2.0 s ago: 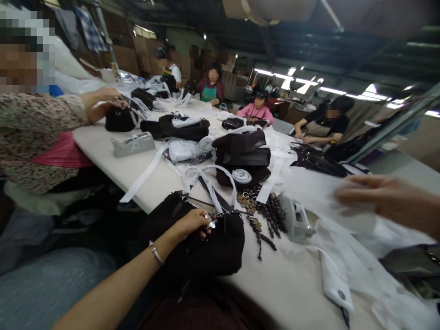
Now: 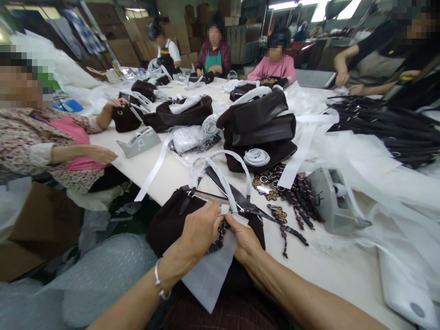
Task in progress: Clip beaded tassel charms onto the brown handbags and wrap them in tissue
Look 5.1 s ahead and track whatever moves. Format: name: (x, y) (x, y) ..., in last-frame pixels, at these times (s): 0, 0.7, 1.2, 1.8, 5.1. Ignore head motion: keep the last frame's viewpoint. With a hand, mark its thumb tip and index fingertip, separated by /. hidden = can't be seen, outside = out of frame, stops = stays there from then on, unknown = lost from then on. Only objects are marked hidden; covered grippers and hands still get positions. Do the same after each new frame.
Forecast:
beaded tassel charm: (219, 238) hidden hidden (202, 252) hidden
white tissue sheet: (210, 268) (219, 248) (209, 259) (203, 267) (215, 237)
left hand: (219, 218)/(219, 219) (221, 244)/(227, 233) (230, 227)/(230, 222) (225, 227)/(226, 225) (229, 230)/(227, 224)
right hand: (224, 214)/(226, 214) (224, 217)/(227, 220) (225, 214)/(225, 215) (231, 230)/(226, 231) (349, 199)/(347, 206)

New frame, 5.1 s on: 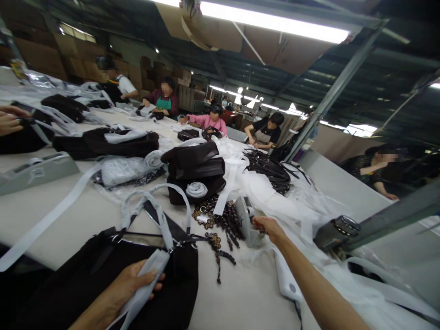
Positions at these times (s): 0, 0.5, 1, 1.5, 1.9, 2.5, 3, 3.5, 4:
white tissue sheet: (143, 287) (133, 302) (112, 328) outside outside outside outside outside outside
left hand: (161, 269)/(161, 266) (161, 268)/(161, 265) (157, 273)/(159, 270) (155, 278)/(154, 274) (152, 278)/(156, 271) (145, 277)/(152, 263) (147, 281)/(154, 255) (152, 281)/(152, 245) outside/(114, 326)
right hand: (253, 217)/(254, 222) (262, 244)/(265, 250) (154, 258)/(159, 244) (148, 266)/(153, 260) (144, 265)/(154, 249) (153, 269)/(154, 244) (151, 268)/(131, 271) (147, 268)/(140, 256) (145, 274)/(143, 267)

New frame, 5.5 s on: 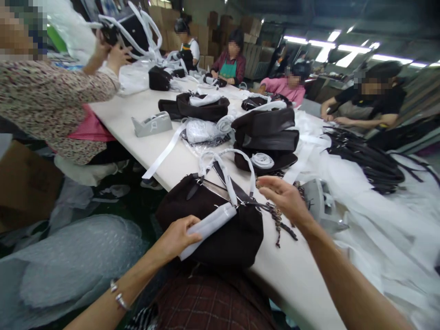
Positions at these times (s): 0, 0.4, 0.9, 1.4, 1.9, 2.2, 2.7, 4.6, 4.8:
brown handbag with wrapped handles: (210, 225) (210, 225) (210, 225) (210, 225) (210, 225) (210, 225) (210, 225) (182, 67) (179, 91)
white tissue sheet: (208, 227) (211, 231) (210, 234) (208, 238) (195, 249) (203, 241) (203, 236) hidden hidden
left hand: (200, 237)/(201, 228) (208, 238)/(203, 238) unknown
right hand: (261, 190)/(259, 182) (357, 210)/(356, 215) (353, 209)/(350, 208) (351, 233)/(353, 237) (203, 230)/(210, 222) (207, 229)/(213, 225) (212, 231)/(221, 222) (246, 30)/(244, 31) (252, 98)/(251, 97)

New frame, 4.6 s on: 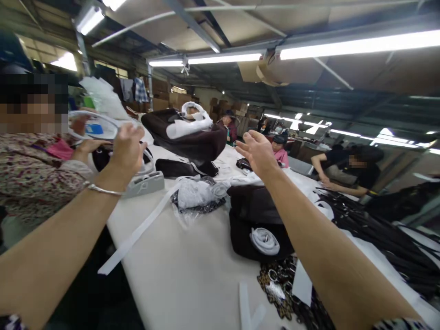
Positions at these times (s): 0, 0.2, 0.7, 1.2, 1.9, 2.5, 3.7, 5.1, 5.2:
brown handbag with wrapped handles: (186, 136) (180, 152) stops
brown handbag with wrapped handles: (254, 197) (254, 197) (256, 196) (273, 164) (339, 249) outside outside outside outside
coiled white-wrapped strap: (220, 191) (220, 191) (220, 191) (229, 178) (206, 234) (196, 274) (196, 268) (233, 267) (234, 266)
left hand: (147, 125)/(146, 120) (190, 200)/(190, 196) (188, 280)/(194, 263) (188, 280)/(193, 264) (184, 262)/(203, 273) (186, 282)/(187, 279) (187, 308)/(188, 278) outside/(200, 327) outside
right hand: (243, 133)/(241, 131) (250, 177)/(249, 175) (263, 200)/(261, 195) (280, 154)/(287, 153) (413, 296)/(426, 287) unknown

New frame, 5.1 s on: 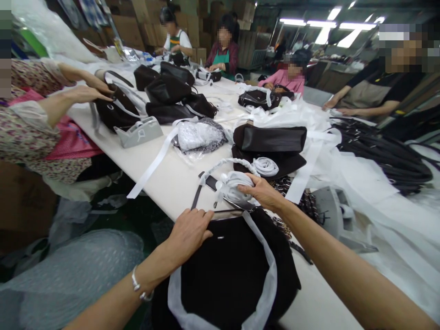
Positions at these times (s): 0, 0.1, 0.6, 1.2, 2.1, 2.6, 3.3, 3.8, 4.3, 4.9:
brown handbag with wrapped handles: (227, 270) (228, 270) (244, 280) (228, 261) (221, 255) (214, 249) (213, 233) (220, 240) (216, 238) (216, 238)
coiled white-wrapped strap: (236, 188) (237, 187) (219, 225) hidden hidden hidden hidden hidden hidden hidden
beaded tassel charm: hidden hidden hidden hidden (293, 238) (293, 238) (296, 239) (353, 251) (352, 311) (304, 284)
left hand: (211, 233)/(211, 219) (212, 235)/(213, 222) (221, 251)/(223, 251) (221, 208)/(218, 209) (182, 223)/(189, 217) (172, 220)/(167, 216) (193, 204)/(189, 195) (246, 226)/(250, 214) (329, 284)/(339, 267) (290, 255)/(275, 252)
right hand: (238, 187)/(235, 178) (238, 186)/(235, 177) (233, 242)/(219, 231) (229, 207)/(230, 207) (275, 200)/(269, 198) (309, 255)/(302, 237) (290, 235)/(293, 226) (344, 242)/(333, 232) (342, 287)/(312, 263) (310, 272)/(292, 264)

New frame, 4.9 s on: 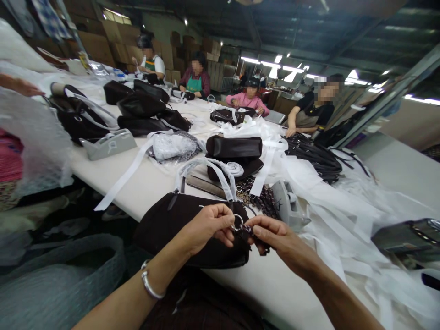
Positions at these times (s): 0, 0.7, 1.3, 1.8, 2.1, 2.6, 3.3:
brown handbag with wrapped handles: (189, 231) (189, 231) (189, 231) (189, 231) (198, 234) (196, 232) (194, 233)
beaded tassel charm: (247, 234) (246, 229) (249, 233) (251, 222) (249, 217) (241, 207) (238, 207)
left hand: (239, 218)/(232, 221) (238, 214)/(233, 217) (239, 209)/(234, 214) (228, 204)/(229, 206) (231, 204)/(229, 204) (236, 194)/(232, 195) (231, 196)/(232, 195)
right hand: (252, 227)/(245, 229) (242, 222)/(239, 222) (241, 218)/(240, 219) (243, 205)/(242, 214) (241, 204)/(244, 211) (238, 199)/(240, 201) (233, 199)/(233, 200)

